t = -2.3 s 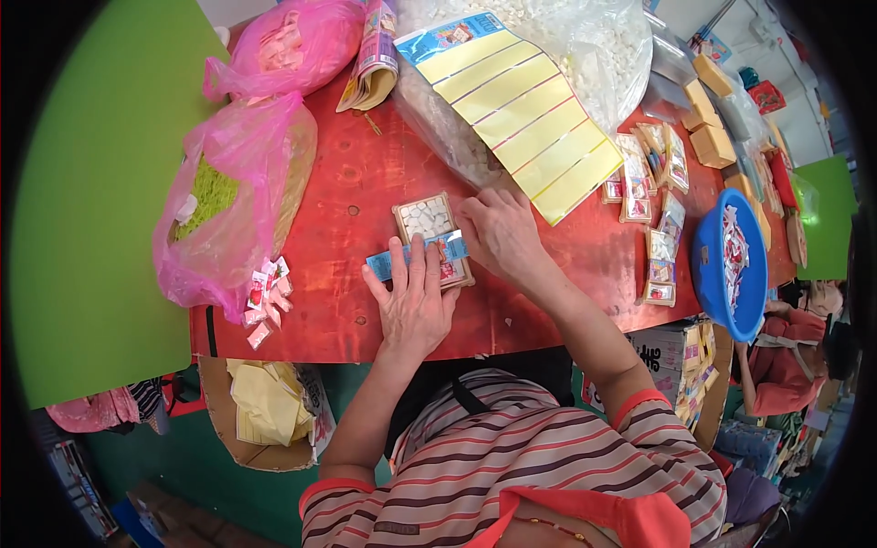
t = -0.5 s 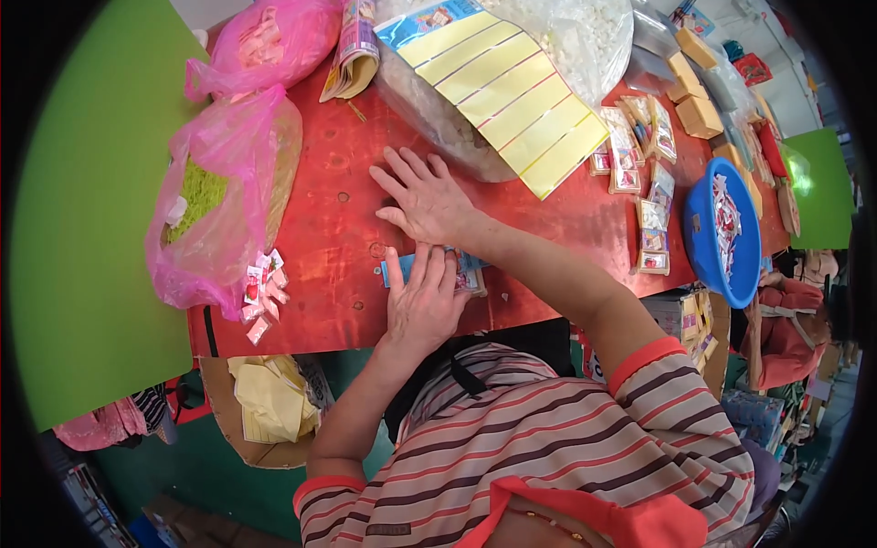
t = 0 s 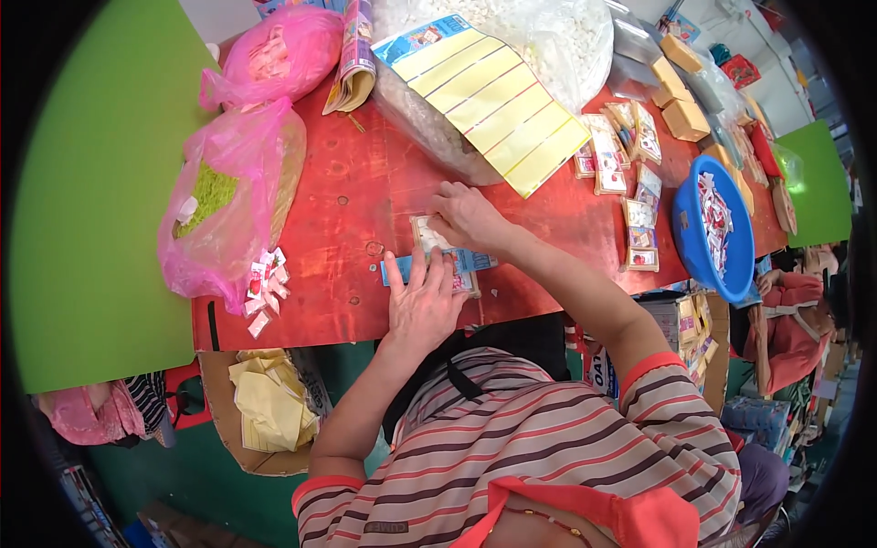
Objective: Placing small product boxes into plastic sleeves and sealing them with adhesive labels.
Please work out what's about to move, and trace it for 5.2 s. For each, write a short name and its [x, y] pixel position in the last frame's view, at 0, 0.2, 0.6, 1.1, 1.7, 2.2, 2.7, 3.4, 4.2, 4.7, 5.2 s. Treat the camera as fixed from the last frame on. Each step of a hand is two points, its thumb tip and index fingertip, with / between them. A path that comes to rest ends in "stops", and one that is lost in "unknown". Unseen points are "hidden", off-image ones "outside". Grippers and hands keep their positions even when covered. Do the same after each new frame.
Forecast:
small tan product box with clear lid: [444, 258] [460, 275] [478, 291] [480, 292] [489, 296] [472, 308] [479, 337] [474, 369] [492, 324] [614, 239] [659, 187]
blue adhesive label strip: [438, 266] [455, 283] [472, 302] [477, 304] [490, 312] [487, 321] [510, 339] [494, 363] [508, 321] [626, 248] hidden
left hand: [464, 294]/[446, 259] [476, 313]/[461, 277] [479, 333]/[473, 296] [478, 335]/[476, 300] [457, 311]/[453, 274] [453, 315]/[430, 267] [432, 332]/[439, 321] [447, 358]/[447, 361] [424, 306]/[439, 320] [552, 276]/[545, 231] [504, 203]/[501, 196]
right hand: [434, 222]/[437, 215] [450, 239]/[454, 231] [463, 255]/[469, 244] [471, 263]/[473, 249] [479, 270]/[466, 258] [472, 283]/[461, 261] [497, 332]/[499, 325] [489, 363]/[492, 357] [504, 344]/[505, 306] [594, 254]/[594, 233] [632, 195]/[650, 176]

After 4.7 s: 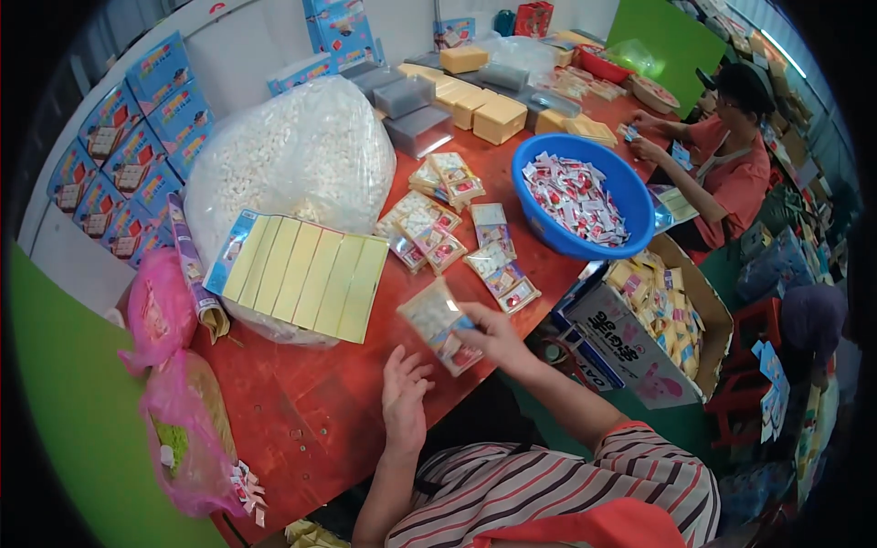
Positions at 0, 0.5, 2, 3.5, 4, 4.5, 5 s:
small tan product box with clear lid: [443, 326] [477, 231] stops
blue adhesive label strip: [449, 333] hidden [476, 237] stops
label sheets with yellow backing and multicolored stickers: [297, 275] [297, 275] [384, 384] [416, 401] [404, 401] [405, 404] [412, 411]
blue adhesive label strip: [230, 251] [230, 251] [335, 338] [344, 371] [329, 368] [327, 371] [332, 382]
left hand: [424, 384]/[402, 347] [352, 351]/[355, 340] [334, 390]/[331, 375] [355, 411]/[366, 405] [329, 412]/[336, 409] [337, 420]/[345, 417] [342, 424]/[348, 420]
right hand: [456, 335]/[447, 315] [466, 249]/[470, 219] [340, 398]/[325, 392] [348, 401]/[345, 398] [343, 410]/[337, 406] [338, 418]/[333, 412] [339, 416]/[339, 411]

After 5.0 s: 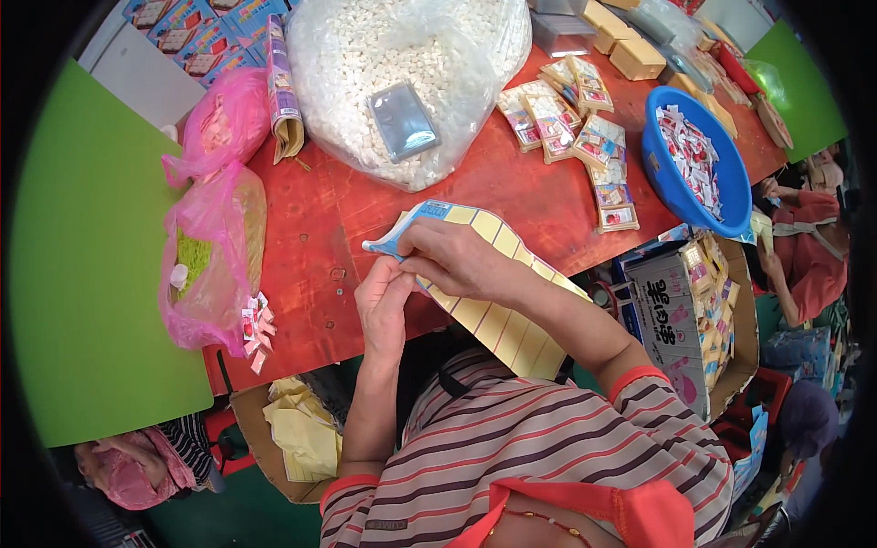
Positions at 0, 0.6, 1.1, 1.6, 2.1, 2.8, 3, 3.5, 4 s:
label sheets with yellow backing and multicolored stickers: [486, 285] [489, 287] [490, 288] [493, 286] [424, 275] [439, 268] [437, 266] [510, 279] [587, 263]
blue adhesive label strip: [408, 226] [416, 229] [423, 228] [413, 222] [676, 300] [654, 245] [647, 238] [656, 248] [669, 261]
left hand: [408, 272]/[415, 270] [412, 275]/[422, 262] [415, 276]/[423, 264] [414, 271]/[419, 256] [318, 281]/[327, 278] [335, 263]/[343, 262] [334, 257]/[342, 256] [425, 222]/[431, 215] [500, 233]/[493, 219]
right hand: [409, 261]/[412, 255] [416, 262]/[416, 254] [424, 271]/[421, 261] [435, 233]/[432, 228] [713, 297]/[705, 292] [653, 248]/[647, 246] [648, 239]/[641, 237] [643, 227]/[636, 229] [641, 232]/[636, 234]

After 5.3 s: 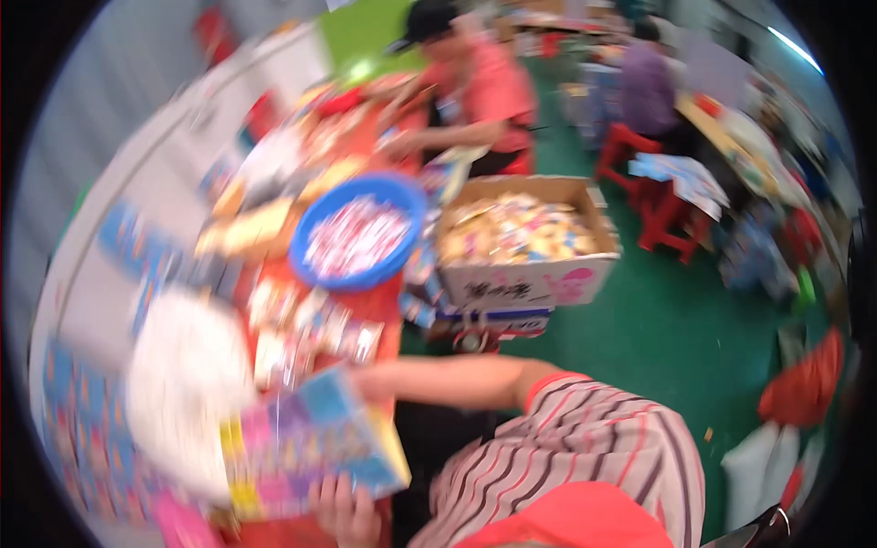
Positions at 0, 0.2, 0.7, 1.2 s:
label sheets with yellow backing and multicolored stickers: [312, 445] [335, 443] [343, 470] [334, 483]
left hand: [365, 492]/[359, 480] [386, 479]/[385, 473] outside outside/[322, 547]
right hand: [328, 405]/[305, 405] [349, 391]/[334, 399] [354, 412]/[333, 420] [339, 411]/[321, 424]

